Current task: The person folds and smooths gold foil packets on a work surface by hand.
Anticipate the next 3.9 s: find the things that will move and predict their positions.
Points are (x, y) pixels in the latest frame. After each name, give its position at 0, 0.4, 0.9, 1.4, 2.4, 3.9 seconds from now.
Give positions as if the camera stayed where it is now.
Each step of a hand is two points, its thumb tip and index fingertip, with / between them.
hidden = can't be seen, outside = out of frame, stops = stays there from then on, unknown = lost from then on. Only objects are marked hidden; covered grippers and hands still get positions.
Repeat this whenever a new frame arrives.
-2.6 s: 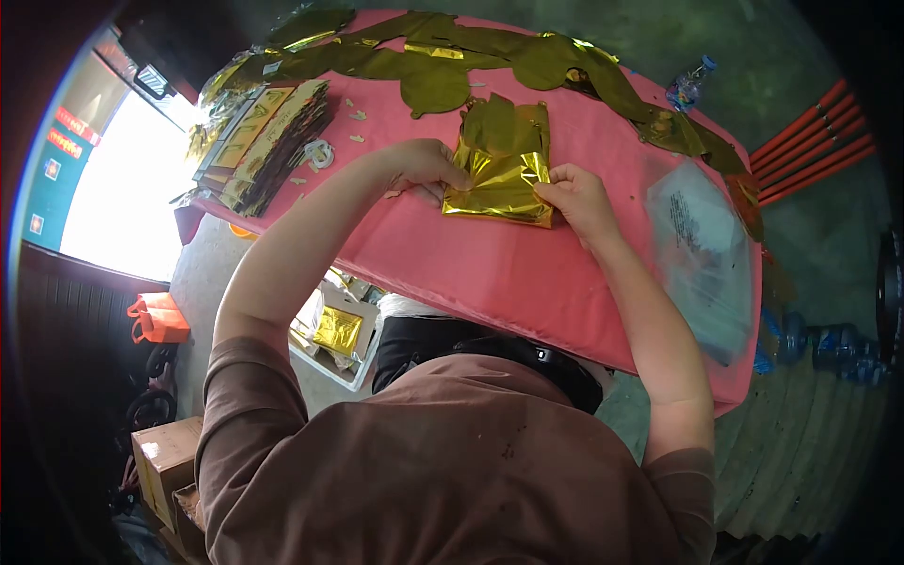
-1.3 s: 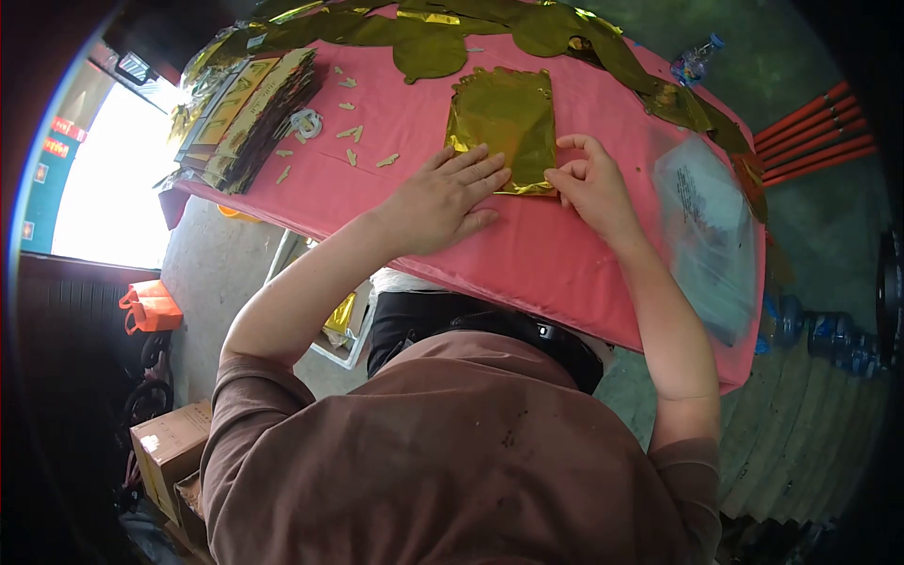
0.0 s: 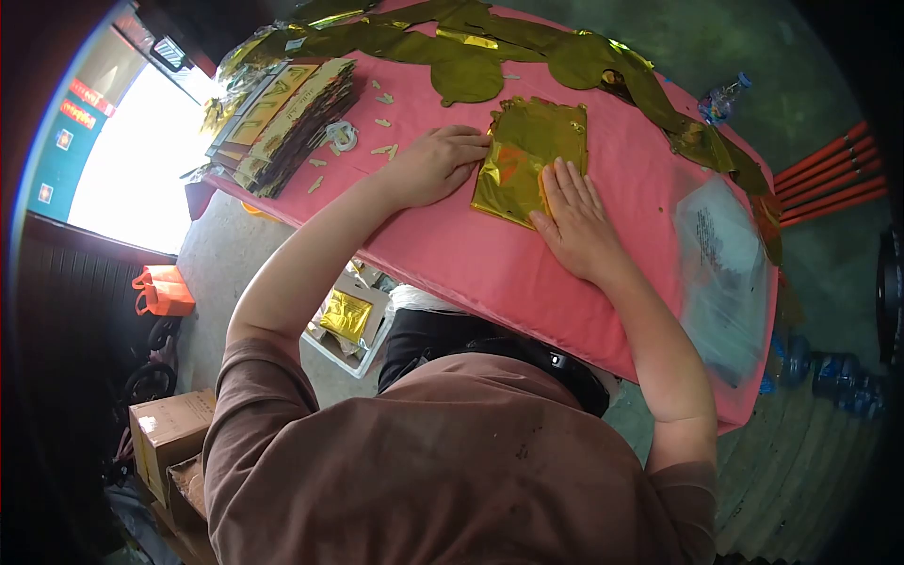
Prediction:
left hand: (469, 164)/(489, 149) (482, 149)/(493, 130) (501, 142)/(500, 106) (534, 182)/(550, 152) stops

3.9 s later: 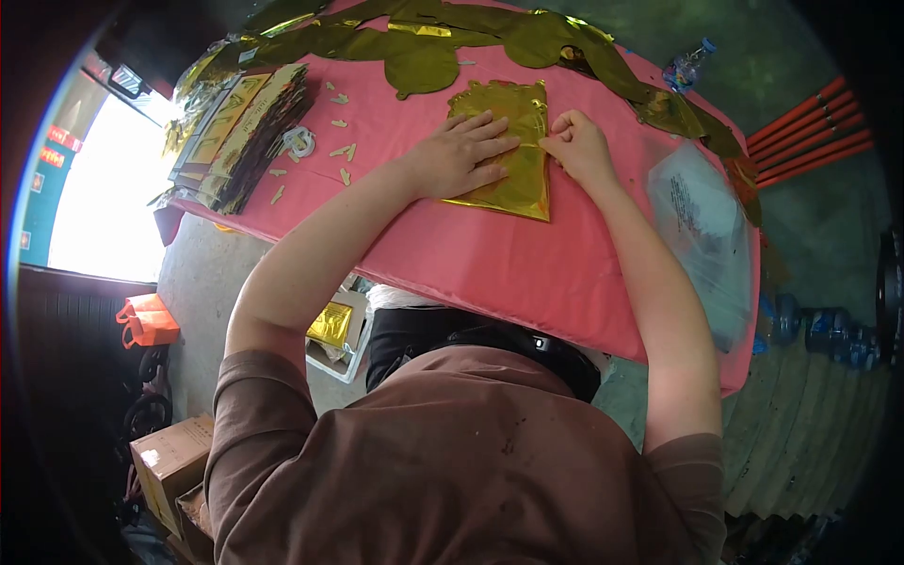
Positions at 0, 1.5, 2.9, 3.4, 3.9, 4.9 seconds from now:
folded gold foil sheet: (501, 151) (505, 144) hidden (493, 149) (495, 146) (514, 176)
left hand: (499, 170)/(513, 137) (502, 171)/(523, 147) (428, 182)/(443, 135) (461, 127)/(442, 103) (476, 120)/(456, 122) (475, 148)/(475, 149)
right hand: (542, 138)/(553, 129) (551, 178)/(535, 172) unknown

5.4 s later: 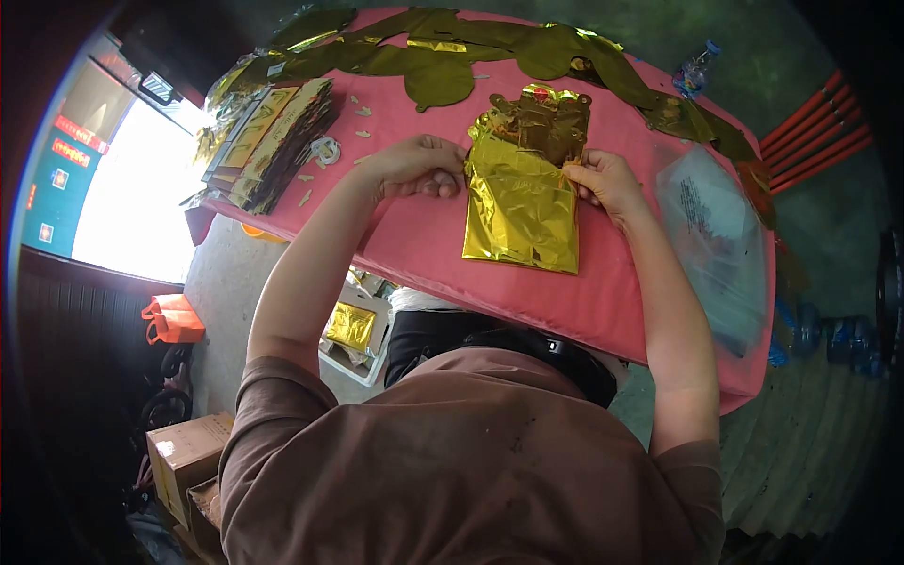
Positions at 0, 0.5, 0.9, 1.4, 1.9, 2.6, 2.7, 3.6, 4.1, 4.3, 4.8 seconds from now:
folded gold foil sheet: (525, 184) (524, 184) (523, 184) (523, 183) (524, 183) (523, 187) (524, 190) (519, 232) stops
left hand: (459, 165)/(468, 171) (467, 171)/(471, 175) (477, 165)/(478, 164) (482, 164)/(479, 150) (484, 156)/(485, 159) (482, 160)/(476, 163) (483, 161)/(476, 164) (475, 190)/(484, 183) (492, 213)/(506, 190) (490, 223)/(504, 202) (487, 227)/(499, 214)
right hand: (564, 167)/(564, 168) (565, 168)/(563, 168) (564, 169)/(560, 167) (564, 169)/(560, 167) (563, 169)/(560, 167) (563, 171)/(561, 170) (563, 172)/(559, 170) (570, 204)/(569, 200) (565, 209)/(569, 207) (564, 209)/(569, 207) (591, 200)/(586, 193)

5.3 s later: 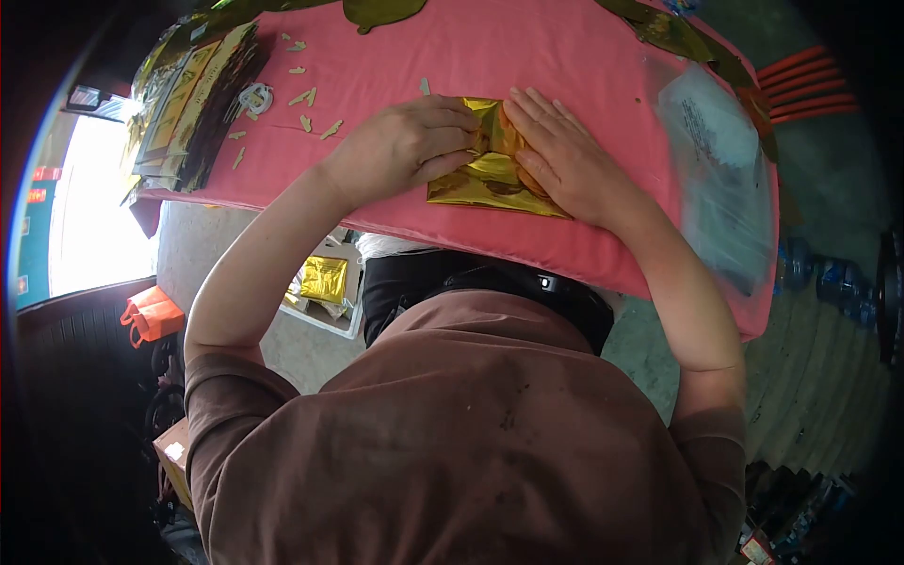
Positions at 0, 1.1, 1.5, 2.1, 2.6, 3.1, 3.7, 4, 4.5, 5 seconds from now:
folded gold foil sheet: (499, 160) (488, 155) (486, 159) (493, 213) (517, 210) (524, 60) (541, 64) (533, 67) (529, 68) (526, 70)
left hand: (464, 157)/(467, 140) (434, 174)/(460, 146) (410, 130)/(448, 112) (430, 238)/(460, 183) (440, 222)/(460, 195) (475, 93)/(488, 89) (323, 73)/(327, 60) (225, 80)/(216, 83) (229, 77)/(223, 77) (236, 77)/(222, 85)
right hand: (524, 151)/(511, 102) (500, 160)/(490, 102) (504, 157)/(488, 100) unknown

